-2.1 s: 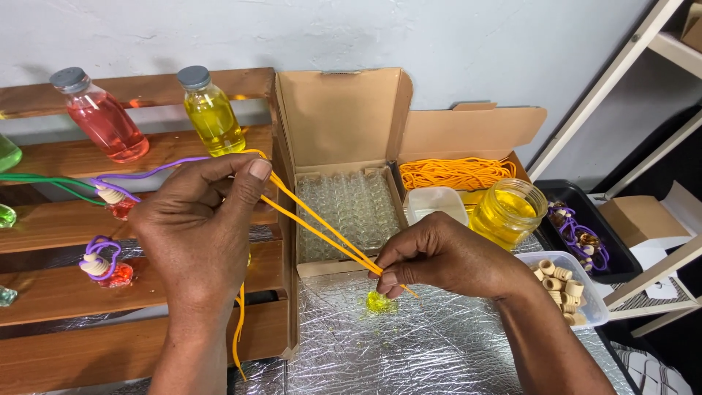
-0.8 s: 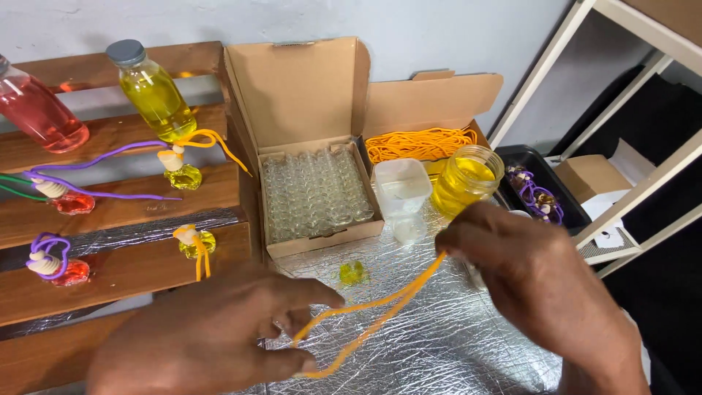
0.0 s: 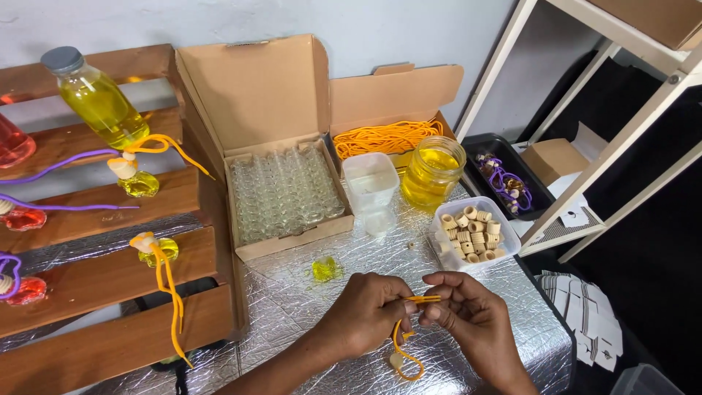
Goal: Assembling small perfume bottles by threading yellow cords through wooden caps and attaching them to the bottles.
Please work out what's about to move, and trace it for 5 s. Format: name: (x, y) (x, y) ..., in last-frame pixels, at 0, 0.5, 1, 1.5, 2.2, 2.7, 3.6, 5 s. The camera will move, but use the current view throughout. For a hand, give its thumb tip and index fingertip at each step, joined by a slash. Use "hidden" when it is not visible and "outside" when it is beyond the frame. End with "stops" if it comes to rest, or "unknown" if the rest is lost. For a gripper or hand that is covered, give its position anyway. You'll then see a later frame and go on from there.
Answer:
yellow cord: (399, 335) (400, 335) (392, 319) (387, 317) (387, 316) (389, 320) (385, 333) (380, 343)
ribbed wooden cap: (396, 359) (397, 360) (390, 351) (386, 350) (387, 352) (388, 351) (385, 354) (375, 354)
small wooden bead: (411, 245) (411, 245) (413, 253) (416, 263) (419, 266) (407, 274) (407, 274) (410, 281)
left hand: (417, 306)/(416, 319) (419, 301)/(420, 298) (384, 273)/(389, 290) (383, 275)/(389, 296) (381, 278)/(384, 300) (385, 283)/(379, 306) (400, 279)/(399, 293) (400, 287)/(388, 309)
right hand: (426, 311)/(426, 282) (420, 291)/(415, 283) (414, 267)/(402, 234) (418, 267)/(416, 253) (423, 273)/(419, 257) (408, 281)/(408, 274) (407, 279)/(408, 272) (412, 289)/(411, 275)

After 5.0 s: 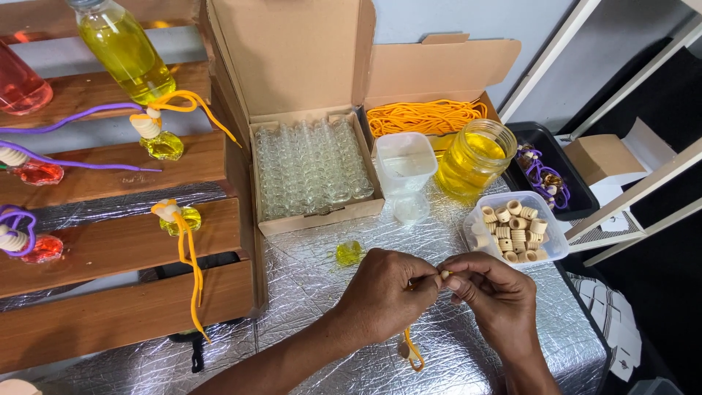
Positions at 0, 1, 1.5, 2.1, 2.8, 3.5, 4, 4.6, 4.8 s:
yellow cord: (409, 338) (423, 311) (483, 266) (542, 245) (533, 256) (501, 286) (531, 314) (532, 314) (526, 308)
ribbed wooden cap: (404, 349) (399, 329) (420, 325) (438, 306) (429, 286) (429, 286) (441, 329) (445, 319) (446, 316)
small wooden bead: (444, 275) (450, 278) (453, 280) (457, 291) (443, 273) (448, 277) (460, 330) hidden hidden
left hand: (436, 281)/(421, 304) (458, 285)/(468, 268) (450, 288)/(456, 276) (451, 295)/(459, 284) (438, 280)/(450, 272) (433, 280)/(445, 248) (444, 330)/(473, 323) (461, 333)/(458, 333) (455, 322)/(452, 325)
right hand: (446, 284)/(447, 269) (464, 274)/(459, 273) (564, 223)/(559, 235) (690, 181)/(679, 188) (658, 224)/(650, 231) (565, 290)/(560, 294) (632, 292)/(622, 299) (629, 293)/(621, 301) (618, 293)/(609, 301)

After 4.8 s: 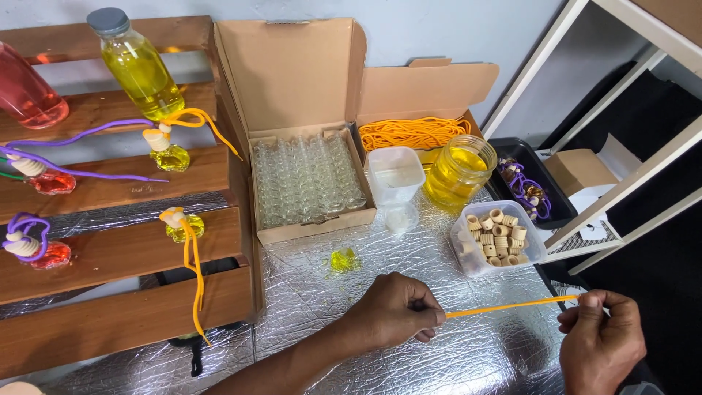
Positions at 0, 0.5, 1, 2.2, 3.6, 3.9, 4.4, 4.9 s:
yellow cord: (510, 306) (475, 312) (444, 280) hidden (384, 279) stops
ribbed wooden cap: (436, 314) (439, 307) (425, 273) (334, 250) (335, 254) (337, 254) hidden hidden
left hand: (445, 320)/(442, 322) (446, 310)/(443, 272) (432, 283)/(407, 212) (340, 265)/(336, 249) (338, 261)/(341, 248) stops
right hand: (594, 291)/(586, 300) (470, 309)/(476, 282) (418, 290)/(415, 267) (344, 251)/(328, 248) (346, 256)/(330, 255) (345, 255)/(332, 255) (346, 248)/(347, 247) (346, 254)/(339, 250)

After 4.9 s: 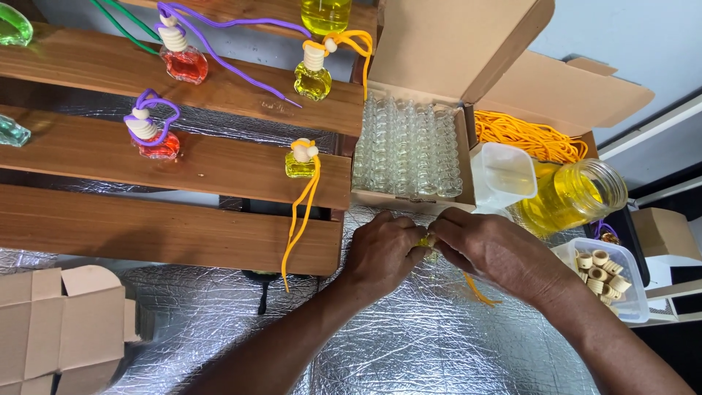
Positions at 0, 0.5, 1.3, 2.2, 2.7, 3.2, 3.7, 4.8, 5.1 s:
yellow cord: (474, 287) (469, 283) (435, 266) (459, 249) (467, 256) (484, 239) (511, 259) (514, 274) (496, 294)
ribbed wooden cap: hidden hidden (435, 240) (444, 236) (439, 237) (449, 238) (457, 257) (473, 273) (475, 290)
small wooden bead: hidden hidden hidden hidden (453, 235) (471, 237) (472, 253) (501, 271) (495, 278)
small glass bottle of yellow perfume: (424, 244) (423, 243) (422, 244) (430, 243) (428, 244) (437, 249) (447, 266) (453, 281) (459, 294)
left hand: (421, 251)/(427, 239) (421, 251)/(426, 240) (421, 254)/(424, 237) (436, 252)/(435, 237) (439, 251)/(435, 237) (441, 261)/(444, 243) (450, 277)/(469, 244) (454, 297)/(475, 259) (460, 312)/(466, 258)
right hand: (438, 246)/(431, 239) (437, 238)/(443, 236) (430, 254)/(436, 207) (467, 237)/(465, 238) (467, 247)/(473, 235) (487, 242)/(478, 235) (490, 257)/(494, 266) (508, 288)/(492, 243) (495, 296)/(477, 276)

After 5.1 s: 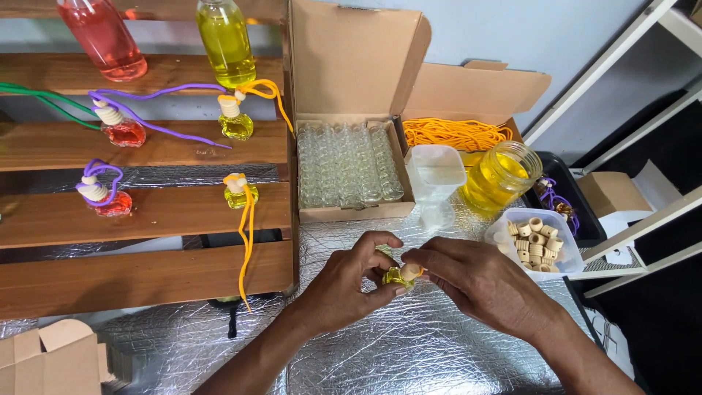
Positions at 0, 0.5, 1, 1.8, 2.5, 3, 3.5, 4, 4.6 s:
yellow cord: (423, 271) (425, 275) (435, 260) (447, 248) (438, 252) (430, 273) (453, 260) (434, 253) (420, 216)
ribbed wooden cap: (409, 272) (408, 271) (419, 256) (433, 241) (432, 239) (430, 260) (444, 240) (446, 228) (445, 243)
small wooden bead: (417, 257) (416, 269) (424, 256) (438, 233) (437, 229) (433, 249) (442, 232) (449, 218) (445, 235)
small glass bottle of yellow perfume: (396, 279) (395, 278) (418, 267) (428, 260) (426, 263) (420, 285) (445, 260) (440, 249) (449, 259)
left hand: (402, 295)/(399, 247) (410, 288)/(413, 241) (409, 269)/(416, 227) (441, 242)/(451, 235) (433, 249)/(444, 235) (422, 259)/(452, 261) (448, 252)/(449, 238) (443, 235)/(448, 226) (400, 215)/(433, 197)
right hand: (424, 274)/(405, 259) (410, 281)/(428, 272) (418, 276)/(413, 251) (432, 261)/(427, 259) (434, 266)/(421, 243) (432, 283)/(428, 289) (438, 263)/(438, 244) (466, 240)/(439, 233) (456, 267)/(446, 242)

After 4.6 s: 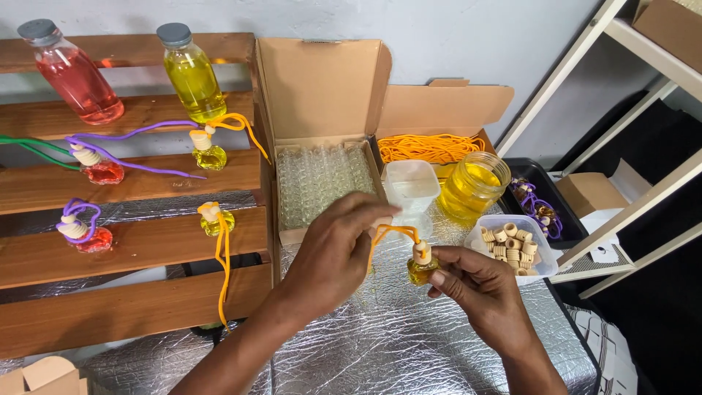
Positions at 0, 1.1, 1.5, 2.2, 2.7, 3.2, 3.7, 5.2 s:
yellow cord: (395, 229) (421, 245) (423, 245) (388, 237) (374, 235) stops
ribbed wooden cap: (421, 255) (410, 258) (408, 255) (375, 245) (360, 241) stops
small wooden bead: (420, 246) (406, 244) (405, 244) hidden hidden hidden hidden hidden
small glass bottle of yellow perfume: (422, 270) (406, 283) (404, 280) (376, 255) (359, 260) stops
left hand: (371, 230)/(400, 210) (413, 260)/(424, 253) (416, 269)/(416, 247) (368, 249)/(376, 240) (351, 249)/(355, 247) (349, 249)/(358, 240) (324, 233)/(346, 228) outside
right hand: (432, 277)/(422, 253) (419, 284)/(411, 257) (415, 284)/(408, 260) (374, 266)/(376, 250) (364, 254)/(365, 247) (374, 259)/(371, 241) (402, 252)/(401, 251) outside

